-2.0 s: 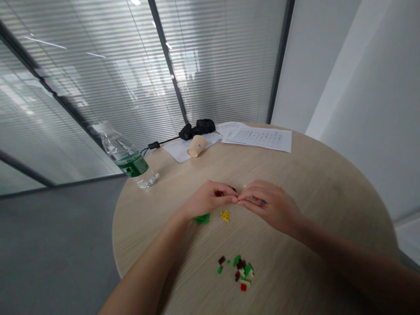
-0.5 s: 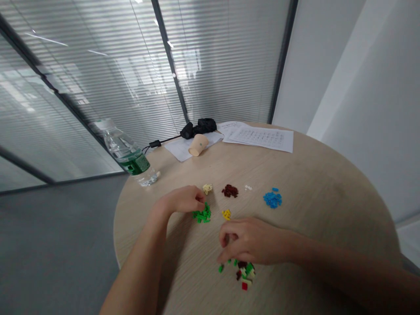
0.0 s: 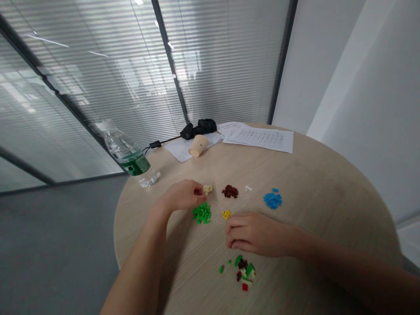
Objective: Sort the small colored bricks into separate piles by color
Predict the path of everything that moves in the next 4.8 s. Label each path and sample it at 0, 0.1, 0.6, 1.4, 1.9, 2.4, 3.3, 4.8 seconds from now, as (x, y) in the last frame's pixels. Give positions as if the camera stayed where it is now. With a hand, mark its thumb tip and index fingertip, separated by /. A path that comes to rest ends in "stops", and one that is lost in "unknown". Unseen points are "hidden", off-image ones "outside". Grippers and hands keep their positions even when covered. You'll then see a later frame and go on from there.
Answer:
left hand: (205, 198)/(200, 203) (211, 192)/(205, 198) (230, 191)/(224, 201) (228, 184)/(228, 187) (227, 186)/(227, 188) (226, 184)/(225, 186) (228, 184)/(229, 188) (207, 204)/(197, 210)
right hand: (230, 245)/(230, 250) (231, 244)/(230, 249) (236, 233)/(234, 237) (248, 190)/(244, 188) (241, 237)/(239, 243) (239, 259)/(237, 261) (234, 254)/(234, 254) (225, 278)/(223, 272)

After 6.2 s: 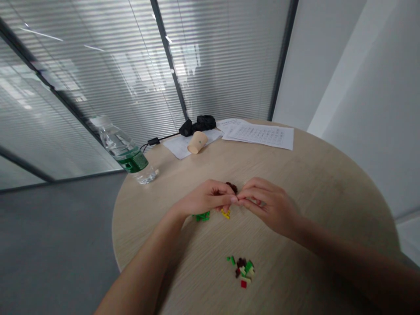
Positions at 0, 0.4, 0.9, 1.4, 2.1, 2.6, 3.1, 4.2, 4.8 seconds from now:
left hand: (238, 201)/(233, 209) (207, 197)/(198, 204) (206, 202)/(193, 209) (241, 208)/(230, 215) (208, 206)/(197, 216) (210, 200)/(195, 209) (209, 201)/(214, 206) (237, 205)/(234, 208) (200, 204)/(199, 209)
right hand: (240, 199)/(238, 202) (234, 244)/(233, 252) (233, 258)/(233, 263) (237, 205)/(238, 208) (231, 257)/(227, 261) (230, 246)/(232, 248) (236, 210)/(238, 211) (240, 204)/(237, 207) (241, 265)/(236, 263)

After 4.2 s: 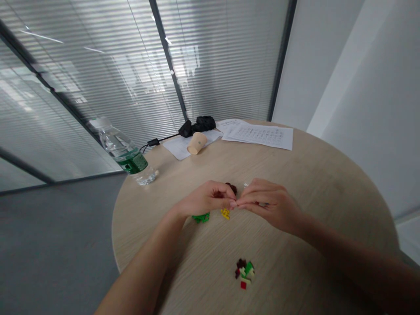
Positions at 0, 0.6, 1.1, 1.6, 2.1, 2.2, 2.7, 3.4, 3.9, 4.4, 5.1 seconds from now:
tiny green brick: hidden hidden (205, 202) (219, 208) hidden hidden hidden hidden hidden hidden hidden
chunky brown brick: (241, 263) (239, 263) (239, 264) (237, 264) (237, 264) (237, 264) (235, 207) (239, 191) hidden hidden hidden
left hand: (237, 206)/(234, 208) (200, 205)/(199, 210) (202, 207)/(198, 211) (216, 203)/(219, 205) (207, 213)/(209, 216) (206, 213)/(208, 216) (233, 194)/(226, 203) (239, 195)/(239, 194) (226, 183)/(225, 183) (225, 186)/(224, 185) (226, 185)/(225, 189)
right hand: (239, 205)/(237, 208) (241, 265)/(236, 263) (242, 264)/(239, 267) (241, 264)/(239, 267) (241, 264)/(239, 267) (241, 265)/(238, 267) (238, 210)/(237, 210) (243, 193)/(241, 190) (246, 191)/(241, 191) (241, 233)/(238, 235) (241, 218)/(241, 223)

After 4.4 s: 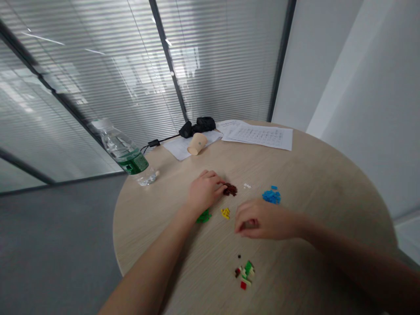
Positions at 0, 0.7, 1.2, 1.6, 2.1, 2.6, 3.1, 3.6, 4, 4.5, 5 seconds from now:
large green brick: (249, 266) (249, 266) (249, 266) (248, 266) (245, 258) (237, 229) (204, 205) hidden hidden hidden hidden
small cream brick: (243, 270) (243, 270) (243, 270) (243, 270) (242, 259) (244, 256) (244, 256) (242, 251) hidden hidden hidden
left hand: (225, 186)/(224, 185) (226, 186)/(225, 189) (230, 247)/(233, 249) (228, 245)/(233, 250) (229, 244)/(236, 247) (241, 229)/(235, 236) (202, 210)/(193, 215) (207, 200)/(193, 207) (244, 199)/(242, 211) (210, 182)/(204, 190) (211, 185)/(202, 192)
right hand: (241, 233)/(238, 235) (241, 218)/(241, 223) (246, 236)/(244, 240) (252, 263)/(248, 267) (253, 255)/(250, 258) (244, 225)/(245, 229) (245, 250)/(242, 251) (241, 250)/(241, 252) (241, 199)/(243, 201) (250, 264)/(247, 262) (258, 281)/(249, 277)

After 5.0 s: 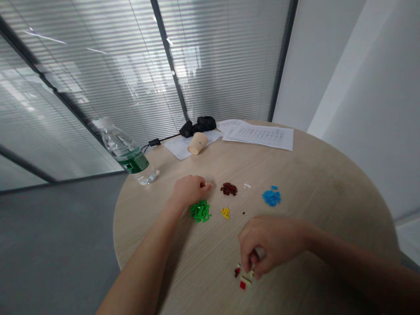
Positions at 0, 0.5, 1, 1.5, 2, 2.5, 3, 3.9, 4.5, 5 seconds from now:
cream brick: (252, 273) (239, 209) hidden hidden hidden hidden hidden hidden hidden hidden
tiny red brick: (238, 270) (238, 270) (238, 270) (238, 270) (238, 270) (237, 271) hidden hidden (254, 222) (254, 222)
left hand: (211, 185)/(202, 192) (235, 191)/(229, 202) (240, 207)/(235, 212) (204, 181)/(202, 183) (210, 184)/(209, 181) (212, 186)/(213, 186) (224, 188)/(225, 191) (230, 244)/(238, 245) (235, 267)/(241, 269) (214, 194)/(216, 195)
right hand: (257, 281)/(248, 277) (240, 212)/(242, 213) (239, 207)/(240, 210) (238, 252)/(235, 257) (240, 266)/(234, 270) (240, 273)/(234, 274) (239, 265)/(238, 268) (249, 221)/(249, 227) (252, 216)/(251, 220) (248, 215)/(248, 219)

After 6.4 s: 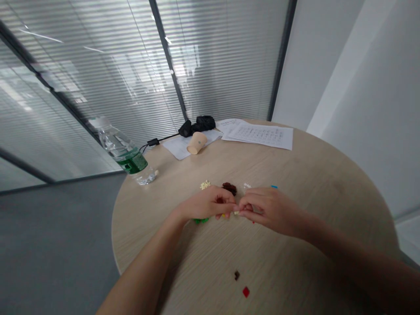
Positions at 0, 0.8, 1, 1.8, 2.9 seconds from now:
square red brick: (246, 291) (246, 291) (245, 293) (255, 219) (254, 220)
small brown brick: (237, 275) (237, 275) (237, 275) (237, 275) (227, 185)
left hand: (239, 210)/(232, 218) (208, 184)/(202, 187) (208, 186)/(202, 187) (226, 225)/(229, 224) (224, 197)/(226, 198)
right hand: (239, 211)/(246, 214) (253, 296)/(242, 283) (252, 303)/(245, 292) (260, 219)/(260, 222) (254, 200)/(255, 203)

